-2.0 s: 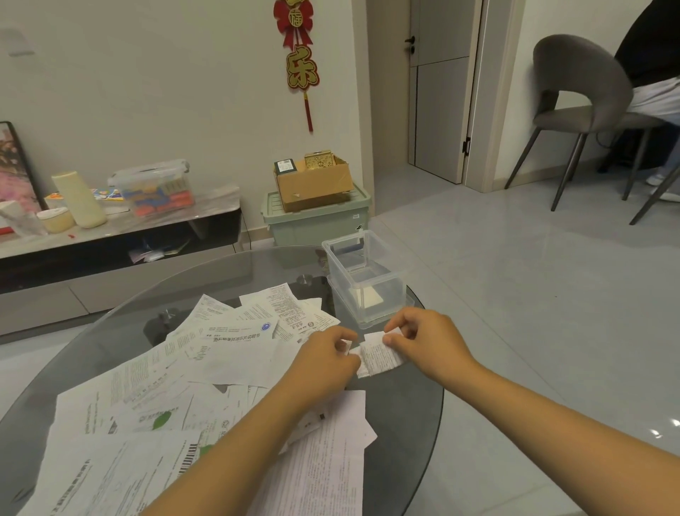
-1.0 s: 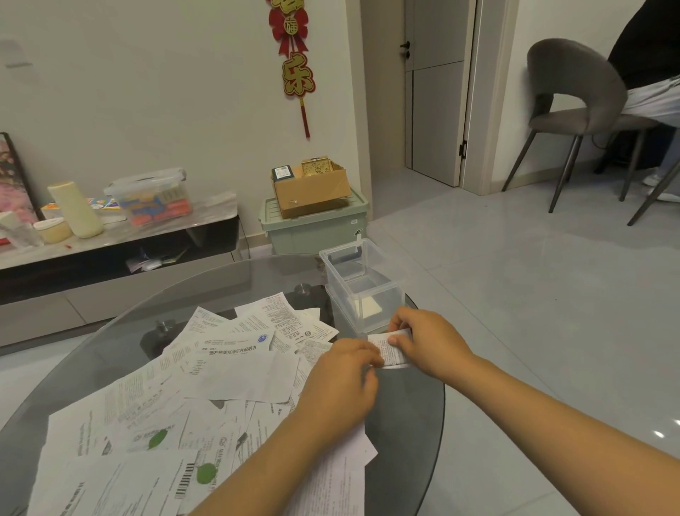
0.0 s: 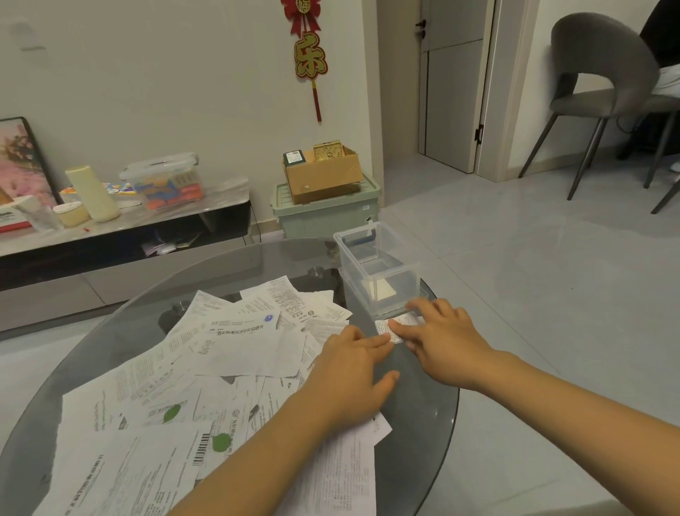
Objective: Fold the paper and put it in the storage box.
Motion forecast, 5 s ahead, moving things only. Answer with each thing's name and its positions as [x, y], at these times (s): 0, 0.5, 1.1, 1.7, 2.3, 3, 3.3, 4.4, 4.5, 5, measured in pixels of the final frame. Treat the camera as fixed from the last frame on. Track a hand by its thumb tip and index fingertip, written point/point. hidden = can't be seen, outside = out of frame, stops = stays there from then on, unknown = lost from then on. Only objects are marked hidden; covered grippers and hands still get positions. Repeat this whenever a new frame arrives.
bundle of folded printed papers: [395, 328] [395, 328] [385, 323] [401, 342] stops
small white paper slip: [254, 352] [254, 352] [254, 352] [254, 352] [267, 366] [265, 377] [268, 379] [273, 372] [277, 364] [351, 346]
left hand: [401, 363]/[399, 332] [400, 360]/[398, 333] [380, 352]/[390, 325] [310, 343]/[297, 309] [258, 375]/[277, 345] [277, 393]/[277, 352] [268, 376]/[275, 367] [275, 373]/[278, 348] [280, 366]/[279, 346] [350, 346]/[351, 333]
right hand: [401, 334]/[381, 312] [406, 340]/[391, 316] [392, 333]/[386, 326] [325, 322]/[312, 310] [275, 369]/[256, 349] [281, 357]/[281, 356] [271, 363]/[273, 369] [279, 369]/[281, 357] [284, 360]/[286, 355] [360, 337]/[360, 335]

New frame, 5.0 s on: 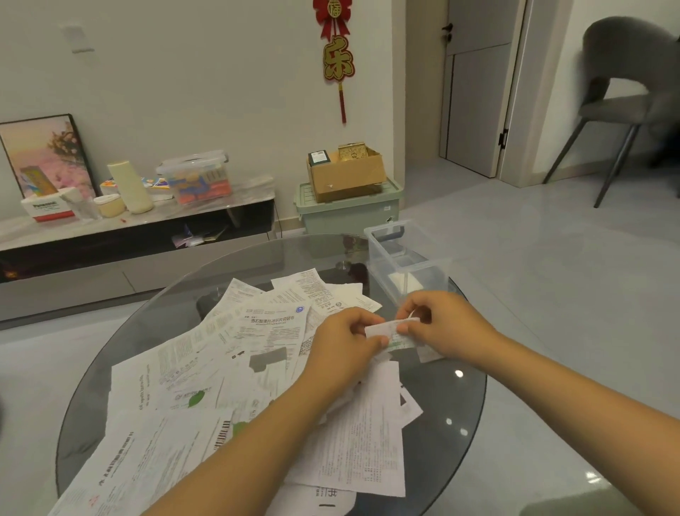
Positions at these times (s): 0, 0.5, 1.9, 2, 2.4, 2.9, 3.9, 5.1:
bundle of folded printed papers: [427, 347] [427, 347] [436, 321] [435, 322] [437, 322] [417, 325] [424, 326] [429, 318]
small white paper slip: [387, 331] [443, 344] [441, 335] [438, 332] [441, 314] [420, 317] [428, 321] [434, 313]
left hand: [386, 332]/[386, 320] [446, 376]/[440, 302] [433, 321]/[440, 310] [441, 334]/[440, 310] [424, 320]/[423, 286] [403, 311]/[391, 300] [422, 320]/[420, 315] [417, 323]/[417, 294]
right hand: [395, 324]/[396, 322] [452, 337]/[461, 335] [444, 325]/[449, 322] [444, 324]/[449, 320] [445, 317]/[445, 306] [426, 317]/[431, 306] [428, 326]/[427, 313] [441, 314]/[438, 289]

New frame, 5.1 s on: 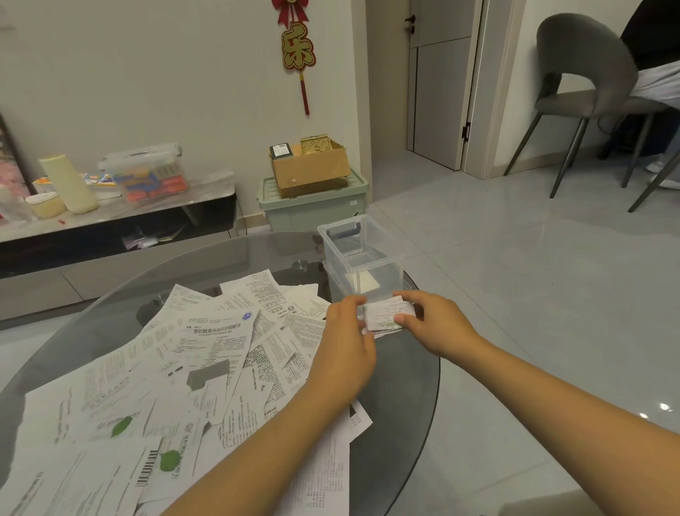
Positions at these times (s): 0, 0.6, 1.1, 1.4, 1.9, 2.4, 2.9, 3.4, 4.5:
white paper slip: hidden hidden hidden hidden hidden hidden [247, 373] [303, 327] [318, 403]
left hand: [368, 325]/[368, 294] [377, 346]/[385, 318] [363, 313]/[371, 301] [373, 320]/[374, 299] [318, 318]/[325, 301] [242, 392]/[208, 352] [249, 371]/[238, 329] [260, 391]/[248, 352] [302, 394]/[308, 397]
right hand: [394, 313]/[392, 287] [386, 316]/[377, 310] [392, 330]/[383, 321] [383, 329]/[376, 307] [333, 319]/[320, 298] [243, 367]/[225, 337] [239, 370]/[231, 365] [317, 322]/[311, 317] [333, 386]/[326, 321]

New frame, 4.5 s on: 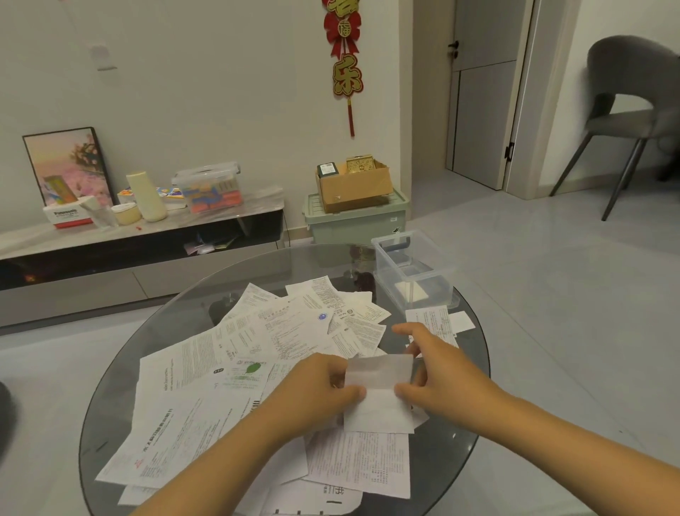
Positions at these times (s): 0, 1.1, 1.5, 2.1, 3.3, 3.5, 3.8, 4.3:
bundle of folded printed papers: [432, 325] [432, 325] [432, 325] [432, 325] [430, 338] [434, 340] [436, 342] [421, 329]
white paper slip: [378, 393] [376, 381] [377, 379] [380, 343] [446, 321] [450, 302] [436, 316] [435, 337]
left hand: [364, 383]/[371, 386] [364, 378]/[371, 326] [378, 382]/[377, 361] [370, 322]/[372, 310] [424, 349]/[425, 338] [419, 327]/[415, 334] [414, 326]/[426, 322] [405, 336]/[414, 344]
right hand: [392, 379]/[385, 322] [386, 374]/[364, 335] [376, 383]/[376, 374] [379, 331]/[379, 335] [453, 310]/[451, 312] [458, 292]/[456, 294] [440, 322]/[439, 322] [438, 321]/[441, 323]

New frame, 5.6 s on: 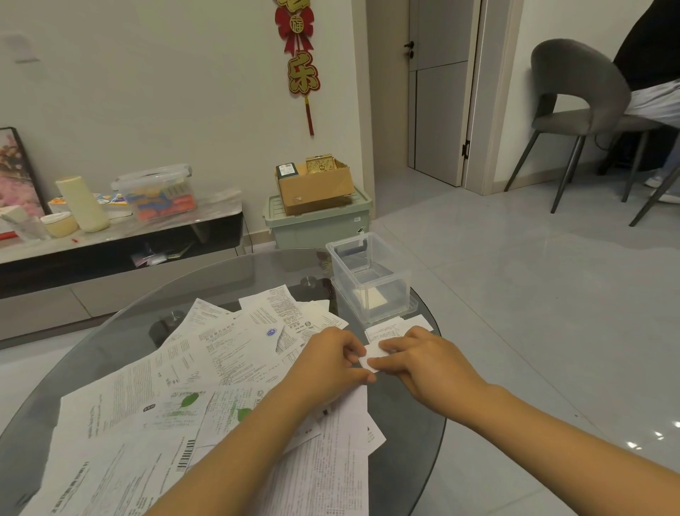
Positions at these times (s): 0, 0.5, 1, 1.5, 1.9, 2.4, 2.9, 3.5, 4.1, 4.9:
bundle of folded printed papers: [389, 332] [389, 332] [385, 339] [390, 345] [390, 350] [387, 354] [392, 362] [387, 358] [367, 312] [385, 350]
white paper slip: [373, 356] [370, 350] [382, 331] [389, 340] hidden hidden hidden hidden hidden hidden
left hand: [380, 372]/[369, 347] [369, 349]/[368, 354] [365, 341]/[373, 316] [378, 358]/[378, 324] [403, 363]/[379, 350] [392, 360]/[382, 337] [393, 370]/[381, 351] [392, 367]/[377, 349] [372, 339]/[366, 330] [391, 353]/[387, 337]
right hand: [377, 358]/[356, 348] [378, 336]/[364, 336] [392, 330]/[376, 321] [388, 352]/[379, 328] [385, 366]/[378, 347] [384, 357]/[376, 323] [387, 374]/[388, 346] [386, 372]/[393, 348] [368, 330]/[368, 340] [384, 351]/[392, 343]

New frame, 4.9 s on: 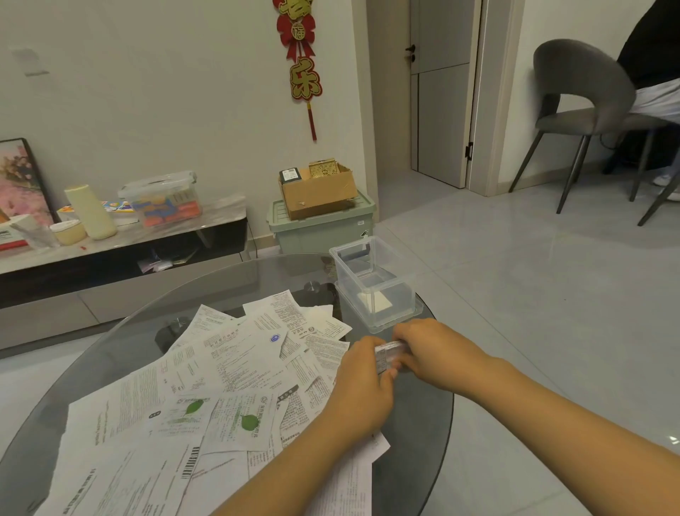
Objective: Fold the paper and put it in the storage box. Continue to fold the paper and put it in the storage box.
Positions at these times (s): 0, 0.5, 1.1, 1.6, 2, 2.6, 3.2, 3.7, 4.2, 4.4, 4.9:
bundle of folded printed papers: [389, 355] [368, 284] [389, 278] [397, 277] [394, 278] [391, 288] [375, 291] stops
leaflet with two green marks: [221, 416] [221, 416] [221, 416] [221, 416] [221, 416] [221, 416] [221, 416] [221, 416] [252, 423] [229, 426] [241, 406]
left hand: [394, 359]/[390, 342] [361, 282]/[366, 276] [384, 272]/[390, 272] [392, 281]/[397, 277] [385, 279]/[390, 266] [385, 281]/[385, 289] [367, 250]/[370, 259] [311, 325]/[320, 326] [251, 390]/[237, 368] [221, 392]/[228, 357] [226, 422]/[238, 405]
right hand: [388, 356]/[395, 348] [370, 288]/[372, 283] [386, 270]/[403, 249] [387, 270]/[407, 248] [386, 269]/[406, 246] [383, 276]/[407, 245] [372, 279]/[388, 238] [322, 315]/[312, 282] [271, 370]/[256, 354] [220, 417]/[223, 401] [263, 412]/[255, 398]

